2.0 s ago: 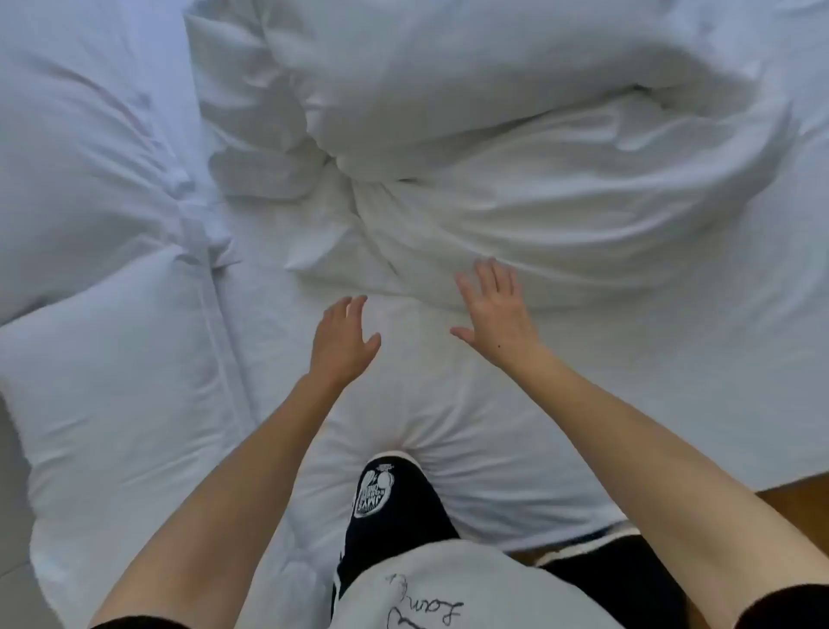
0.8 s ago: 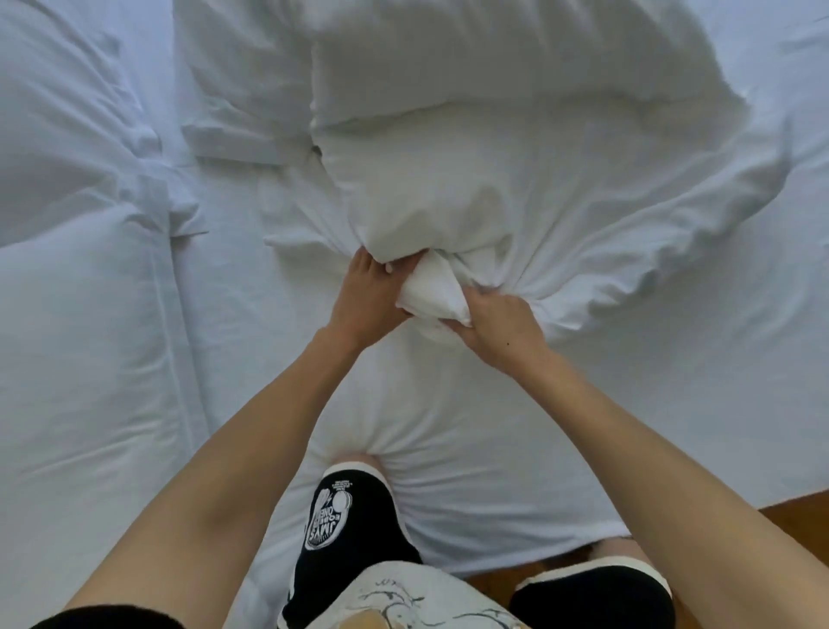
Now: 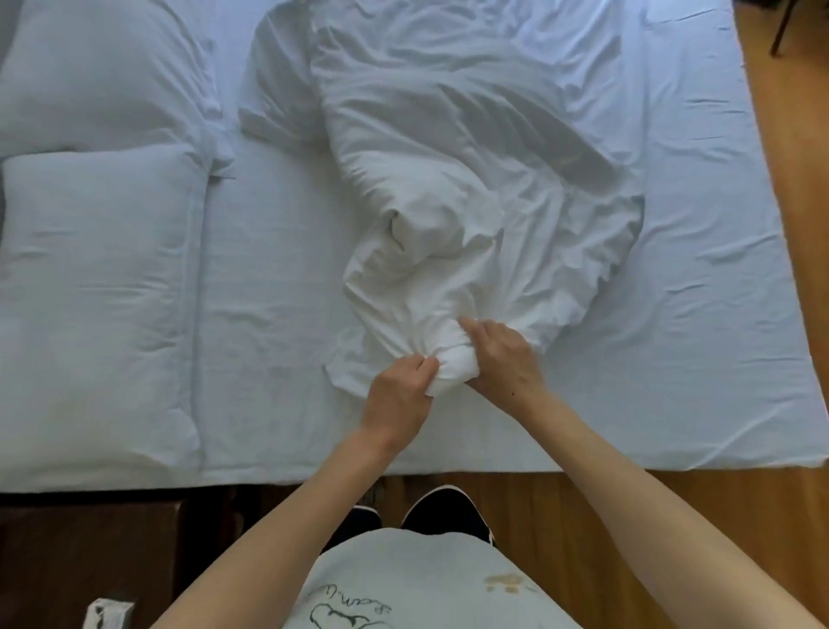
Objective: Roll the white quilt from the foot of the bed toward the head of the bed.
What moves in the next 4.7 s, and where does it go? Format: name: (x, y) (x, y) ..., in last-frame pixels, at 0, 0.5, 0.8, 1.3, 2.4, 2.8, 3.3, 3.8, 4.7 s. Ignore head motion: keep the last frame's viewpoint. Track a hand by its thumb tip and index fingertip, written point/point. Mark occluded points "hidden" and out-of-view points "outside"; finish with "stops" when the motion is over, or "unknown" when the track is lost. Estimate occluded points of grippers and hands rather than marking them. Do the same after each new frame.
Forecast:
white quilt: (460, 149) (459, 171) (452, 170) (447, 181) (445, 145) (448, 142) (455, 150) (455, 163) (455, 163)
left hand: (420, 383)/(427, 375) (397, 341)/(365, 303) (408, 302)/(364, 294) (364, 325)/(354, 314) (323, 360)/(321, 333) (374, 346)/(385, 344) (376, 438)/(376, 423) (327, 421)/(298, 393) (568, 376)/(555, 346)
right hand: (460, 365)/(467, 325) (498, 385)/(495, 367) (495, 389)/(489, 369) (468, 426)/(455, 377) (434, 352)/(434, 357) (450, 381)/(436, 384) (457, 445)/(423, 399) (405, 410)/(413, 373) (626, 329)/(624, 319)

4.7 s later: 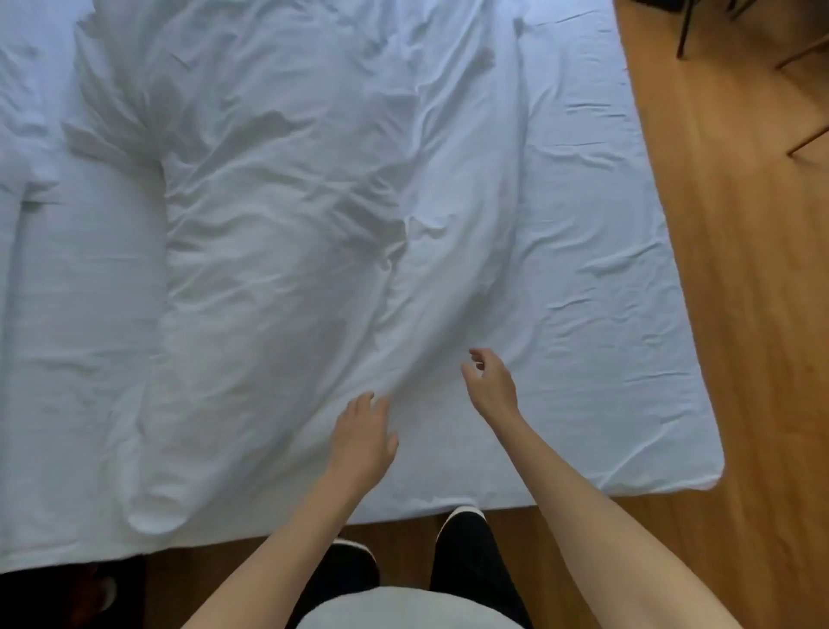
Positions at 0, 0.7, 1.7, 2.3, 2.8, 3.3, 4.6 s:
white quilt: (311, 188) (319, 224) (328, 86) (365, 134) (354, 119) (332, 122) (514, 293)
left hand: (392, 426)/(384, 390) (408, 329)/(397, 289) (332, 218)/(344, 210) (558, 442)/(548, 326) (466, 286)/(453, 292) (395, 216)/(389, 214) (737, 587)/(690, 603)
right hand: (465, 365)/(469, 352) (439, 259)/(441, 260) (437, 178)/(424, 167) (575, 323)/(606, 307) (520, 324)/(563, 260) (449, 304)/(465, 320) outside/(814, 537)

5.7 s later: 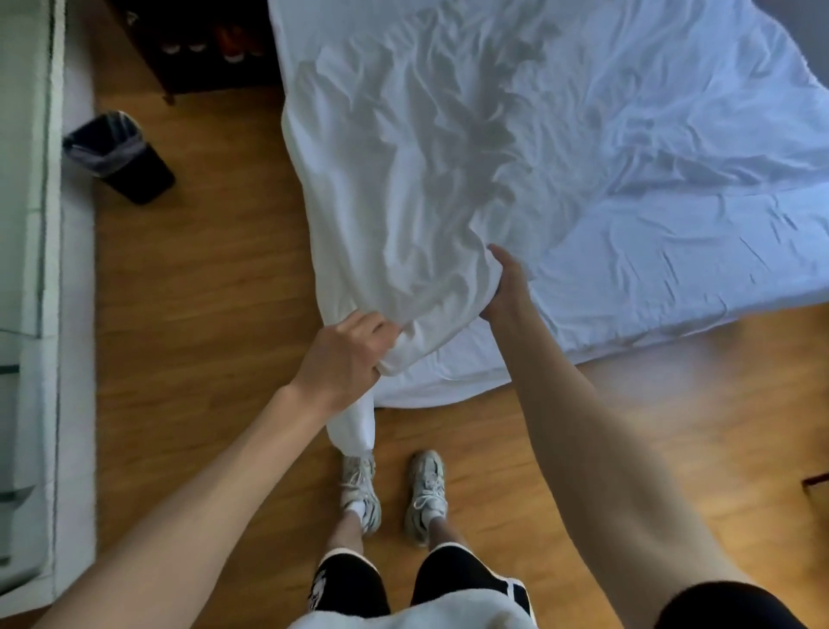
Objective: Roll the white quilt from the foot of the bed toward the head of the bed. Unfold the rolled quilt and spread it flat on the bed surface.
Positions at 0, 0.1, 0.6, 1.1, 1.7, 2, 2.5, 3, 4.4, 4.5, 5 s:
white quilt: (531, 117) (522, 121) (492, 164) (556, 148) (556, 148) (556, 148) (556, 148) (556, 148) (751, 133) (752, 131) (804, 102)
left hand: (356, 353)/(379, 346) (344, 333)/(365, 336) (317, 442)/(333, 397) (390, 415)/(390, 403) (645, 422)/(630, 410) (721, 366)/(708, 364) (827, 219)/(810, 216) outside (770, 162)/(755, 147) (767, 157)/(752, 146) outside
right hand: (482, 245)/(471, 254) (485, 253)/(489, 245) (436, 372)/(471, 379) (484, 416)/(496, 409) (715, 457)/(706, 458) (807, 423)/(787, 418) outside outside (797, 160)/(794, 147) (797, 157)/(796, 148) outside

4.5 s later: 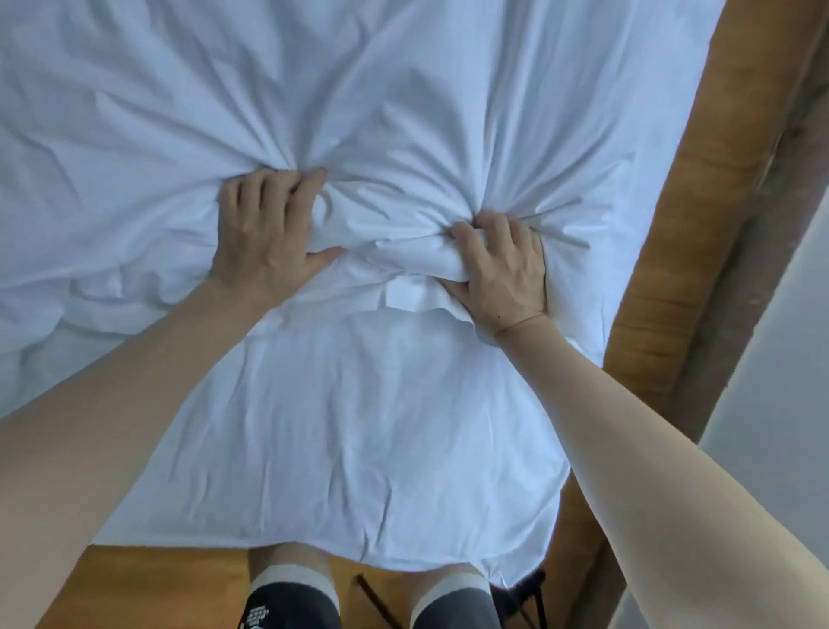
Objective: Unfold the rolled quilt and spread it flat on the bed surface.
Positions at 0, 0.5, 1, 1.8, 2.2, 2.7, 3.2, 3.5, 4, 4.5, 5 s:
white quilt: (324, 117) (83, 125) outside outside outside outside outside outside (2, 191) outside outside
left hand: (345, 227)/(305, 172) (354, 399)/(301, 388) outside outside outside outside outside outside outside outside outside
right hand: (433, 263)/(462, 233) (468, 393)/(512, 380) outside outside outside outside outside outside outside outside outside

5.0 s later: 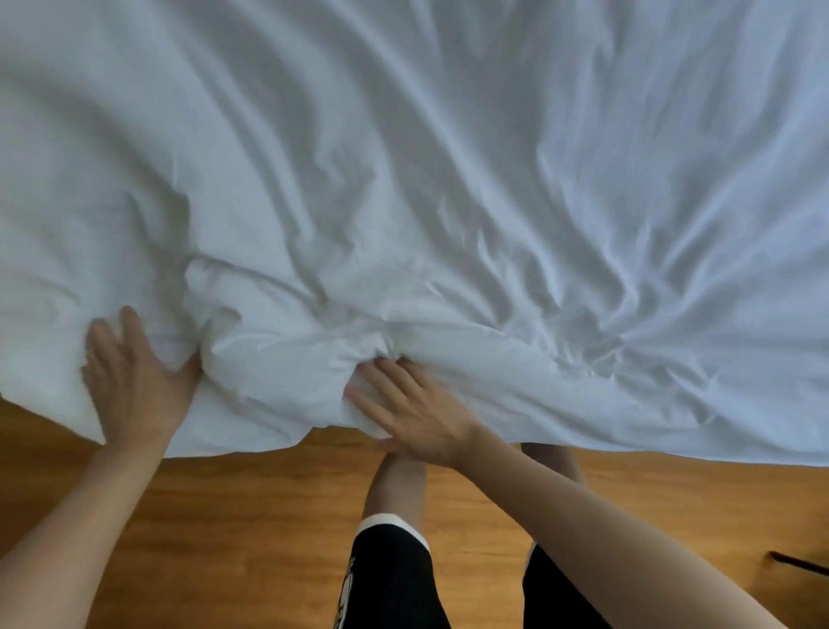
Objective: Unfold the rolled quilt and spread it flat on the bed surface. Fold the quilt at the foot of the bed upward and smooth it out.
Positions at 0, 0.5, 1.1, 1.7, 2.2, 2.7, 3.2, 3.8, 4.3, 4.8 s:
white quilt: (453, 195) (407, 186) (410, 192) (449, 168) outside stops
left hand: (203, 342)/(122, 310) (157, 308)/(142, 333) (121, 350)/(76, 321) (200, 356)/(146, 337) (481, 582)/(484, 501) outside outside outside outside outside
right hand: (379, 431)/(357, 380) (376, 365)/(367, 359) (305, 431)/(290, 379) (521, 329)/(556, 297) (645, 580)/(663, 524) outside outside outside outside outside

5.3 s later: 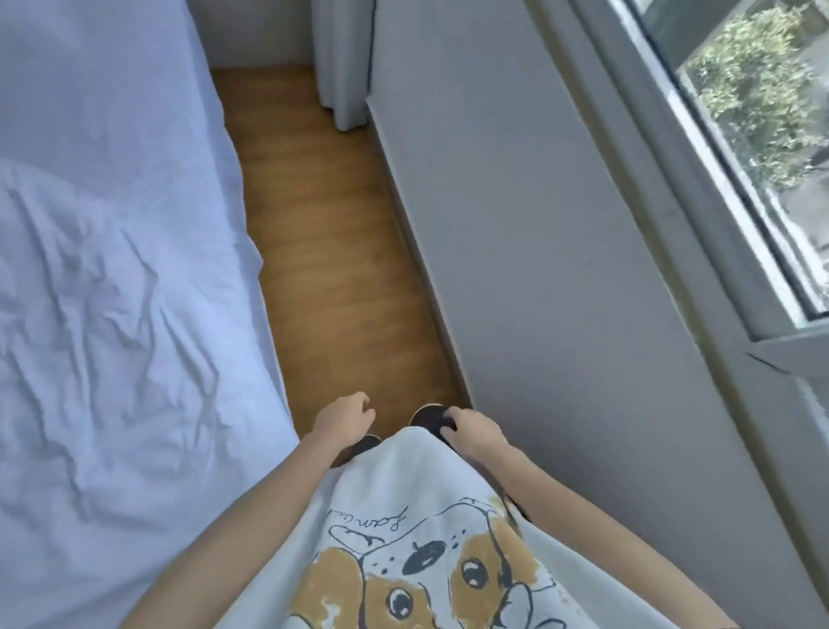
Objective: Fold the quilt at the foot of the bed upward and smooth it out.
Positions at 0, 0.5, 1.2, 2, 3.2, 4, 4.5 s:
white quilt: (104, 402) (104, 402) (104, 402) (104, 402) outside outside outside
left hand: (371, 406)/(367, 400) (266, 226)/(263, 232) (103, 87)/(102, 100) (64, 144)/(43, 146) outside outside (112, 139)/(63, 149)
right hand: (442, 426)/(445, 417) (322, 208)/(325, 213) (147, 26)/(152, 39) (64, 105)/(45, 110) outside outside (13, 115)/(20, 118)

